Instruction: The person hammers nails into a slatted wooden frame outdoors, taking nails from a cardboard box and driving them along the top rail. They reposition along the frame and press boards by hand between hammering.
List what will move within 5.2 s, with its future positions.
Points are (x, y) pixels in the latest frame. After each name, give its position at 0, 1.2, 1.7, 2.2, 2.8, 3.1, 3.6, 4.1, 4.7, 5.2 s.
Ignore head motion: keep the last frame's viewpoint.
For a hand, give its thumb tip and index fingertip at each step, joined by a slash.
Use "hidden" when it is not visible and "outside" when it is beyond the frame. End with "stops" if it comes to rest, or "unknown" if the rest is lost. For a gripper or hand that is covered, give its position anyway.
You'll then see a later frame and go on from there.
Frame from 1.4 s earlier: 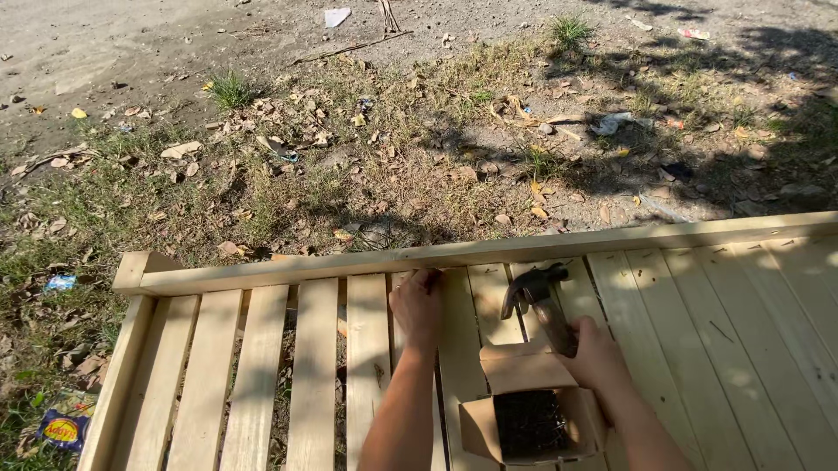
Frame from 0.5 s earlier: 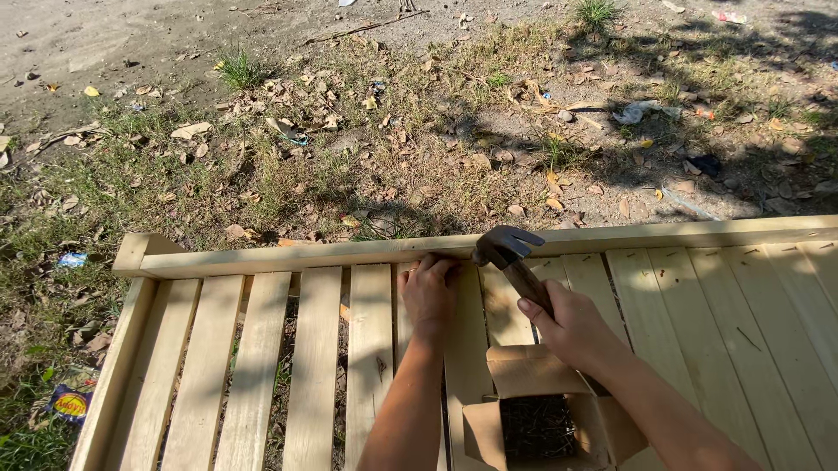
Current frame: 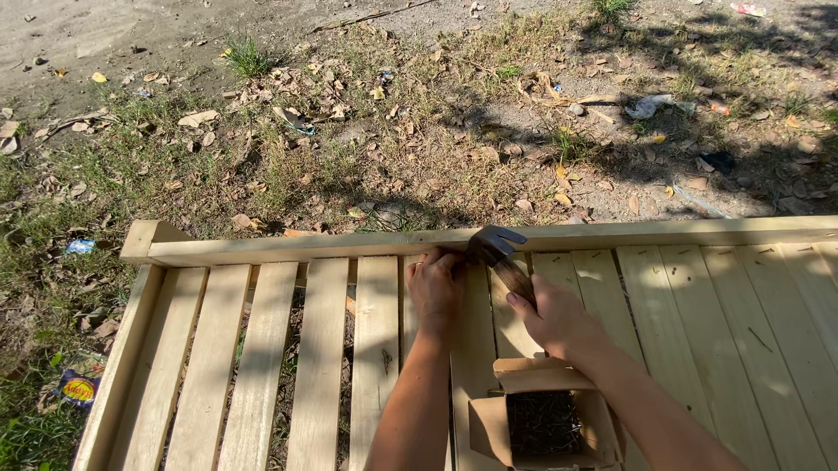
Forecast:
claw hammer with wooden handle: (513, 276) (555, 243) (606, 299) (578, 299) (651, 301) (652, 294) (463, 329) (478, 337) (476, 340) (467, 334)
yellow cardboard box of nails: (545, 419) (545, 419) (545, 419) (525, 345) (573, 337) (575, 354) (591, 375) stops
left hand: (463, 262)/(462, 256) (482, 282)/(477, 280) (529, 388)/(526, 385) (530, 370)/(528, 363) (457, 298)/(442, 292) (371, 279)/(367, 273) (397, 261)/(393, 262) (405, 268)/(402, 265) (404, 267)/(402, 265) (414, 272)/(413, 272)
right hand: (515, 297)/(532, 297) (552, 260)/(568, 280) (573, 311)/(578, 321) (548, 355)/(578, 337) (614, 329)/(642, 325) (620, 314)/(658, 323) (455, 351)/(458, 365) (467, 361)/(469, 377) (465, 362)/(467, 376) (455, 355)/(460, 368)

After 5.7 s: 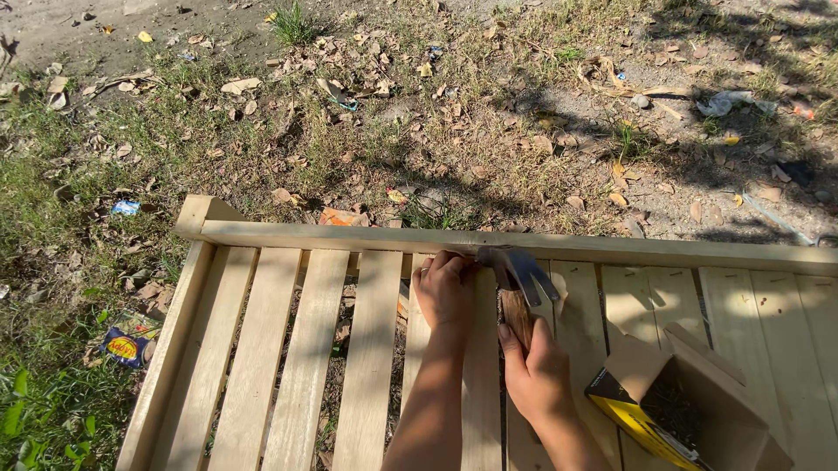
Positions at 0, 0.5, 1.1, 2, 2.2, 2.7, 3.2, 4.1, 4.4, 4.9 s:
left hand: (472, 269)/(472, 265) (471, 268)/(466, 265) (457, 258)/(452, 257) (468, 262)/(462, 265) (463, 264)/(459, 267) (464, 271)/(468, 268) (467, 258)/(457, 250) (470, 261)/(453, 248) (451, 305)/(452, 294) (451, 302)/(451, 288)

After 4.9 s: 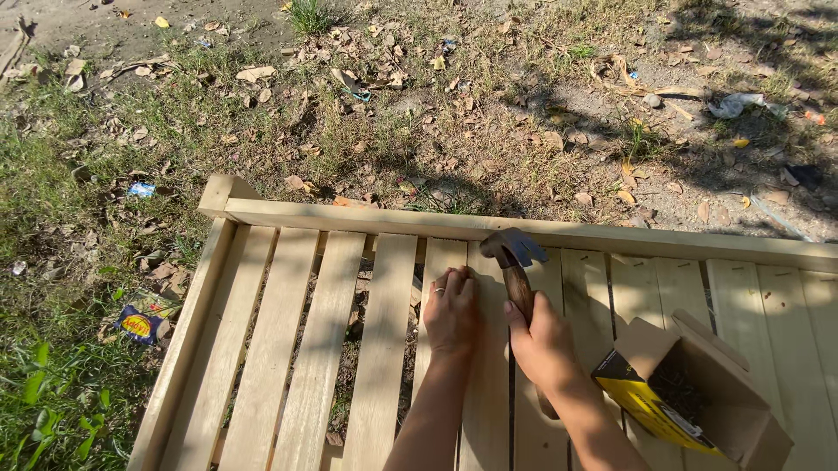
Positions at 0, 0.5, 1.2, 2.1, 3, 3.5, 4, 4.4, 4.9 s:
claw hammer with wooden handle: (520, 287) (551, 299) (801, 352) (745, 353) (574, 318) (500, 304) (502, 311) (503, 315) (485, 279)
left hand: (468, 287)/(469, 274) (467, 274)/(468, 260) (683, 361)/(674, 354) (686, 367)/(680, 364) (517, 328)/(520, 321) (435, 252)/(433, 253) (437, 250)/(436, 252) (445, 249)/(443, 249) (446, 251)/(446, 251)
right hand: (511, 307)/(528, 319) (534, 304)/(536, 319) (755, 355)/(744, 374) (705, 368)/(693, 377) (536, 334)/(537, 339) (489, 319)/(499, 318) (493, 331)/(499, 331) (493, 332)/(501, 335) (476, 295)/(492, 299)

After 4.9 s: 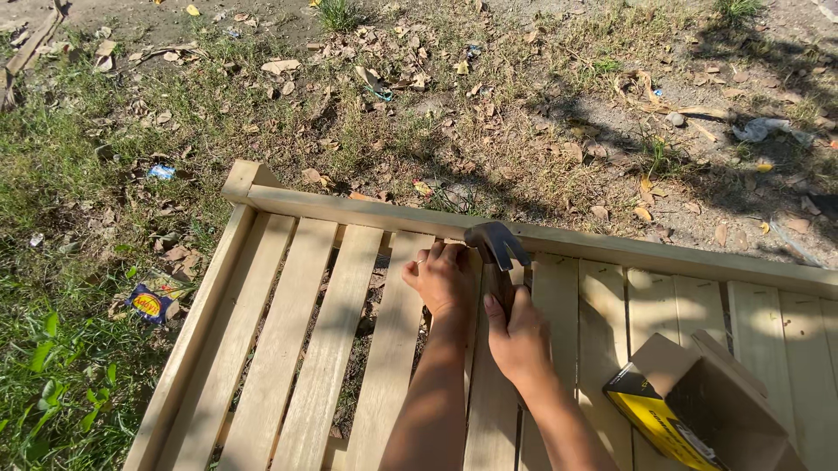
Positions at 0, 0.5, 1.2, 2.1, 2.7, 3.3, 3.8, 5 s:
claw hammer with wooden handle: (500, 281) (498, 279) (514, 293) (525, 292) outside (779, 438) (762, 406) (479, 305)
left hand: (461, 251)/(461, 251) (466, 252)/(461, 250) (450, 279)/(448, 280) (451, 270)/(450, 269) (687, 392)/(689, 390) (687, 377)/(678, 373) (682, 420)/(690, 383) (410, 239)/(406, 231)
right hand: (490, 297)/(505, 302) (489, 297)/(504, 304) (504, 306)/(512, 318) (514, 299)/(517, 322) (780, 440)/(787, 434) (734, 452)/(737, 442) (710, 421)/(723, 409) (472, 318)/(477, 326)

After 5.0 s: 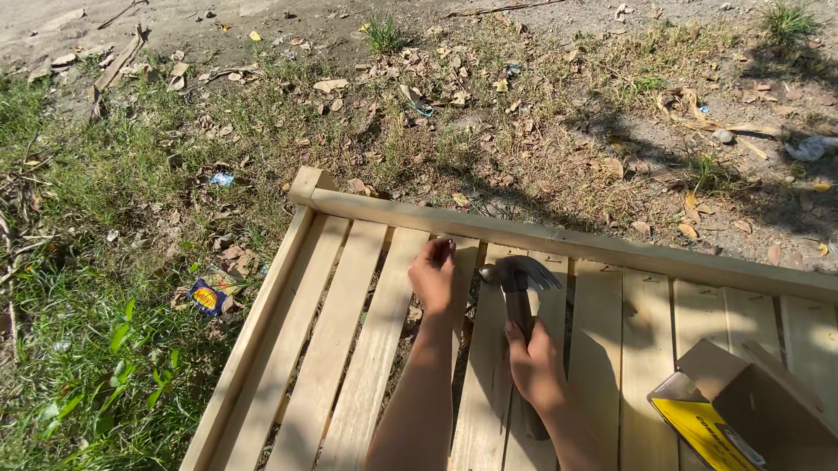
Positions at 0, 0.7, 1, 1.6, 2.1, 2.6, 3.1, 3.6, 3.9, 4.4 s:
claw hammer with wooden handle: (519, 311) (518, 310) (495, 276) (497, 281) (482, 266) (511, 275) (829, 382) outside (828, 400) (830, 365)
left hand: (453, 245)/(449, 237) (452, 260)/(452, 244) (458, 263)/(455, 246) (459, 261)/(456, 248) (433, 266)/(417, 251) (426, 257)/(414, 244) (731, 328)/(730, 317) (726, 396)/(727, 377) (744, 404)/(740, 392) (762, 393)/(757, 372)
right hand: (511, 323)/(516, 332) (507, 319)/(510, 332) (485, 289)/(500, 296) (488, 295)/(505, 302) (475, 277)/(494, 283) (501, 286)/(515, 309) (780, 390)/(785, 403) (826, 443)/(833, 444) (778, 418)/(782, 420) (769, 379)/(772, 376)

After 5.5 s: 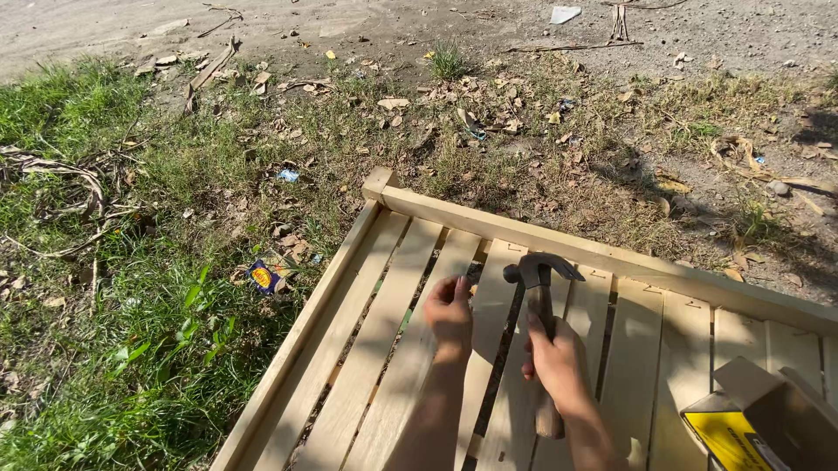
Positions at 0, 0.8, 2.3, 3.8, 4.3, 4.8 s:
claw hammer with wooden handle: (541, 311) (521, 316) (512, 266) outside outside outside
left hand: (463, 275)/(464, 275) (461, 242)/(457, 241) (469, 247)/(465, 245) (778, 432)/(786, 434) (773, 441)/(763, 435) (790, 440)/(810, 437)
right hand: (529, 315)/(529, 332) (510, 330)/(520, 342) (503, 278)/(517, 290) outside outside outside

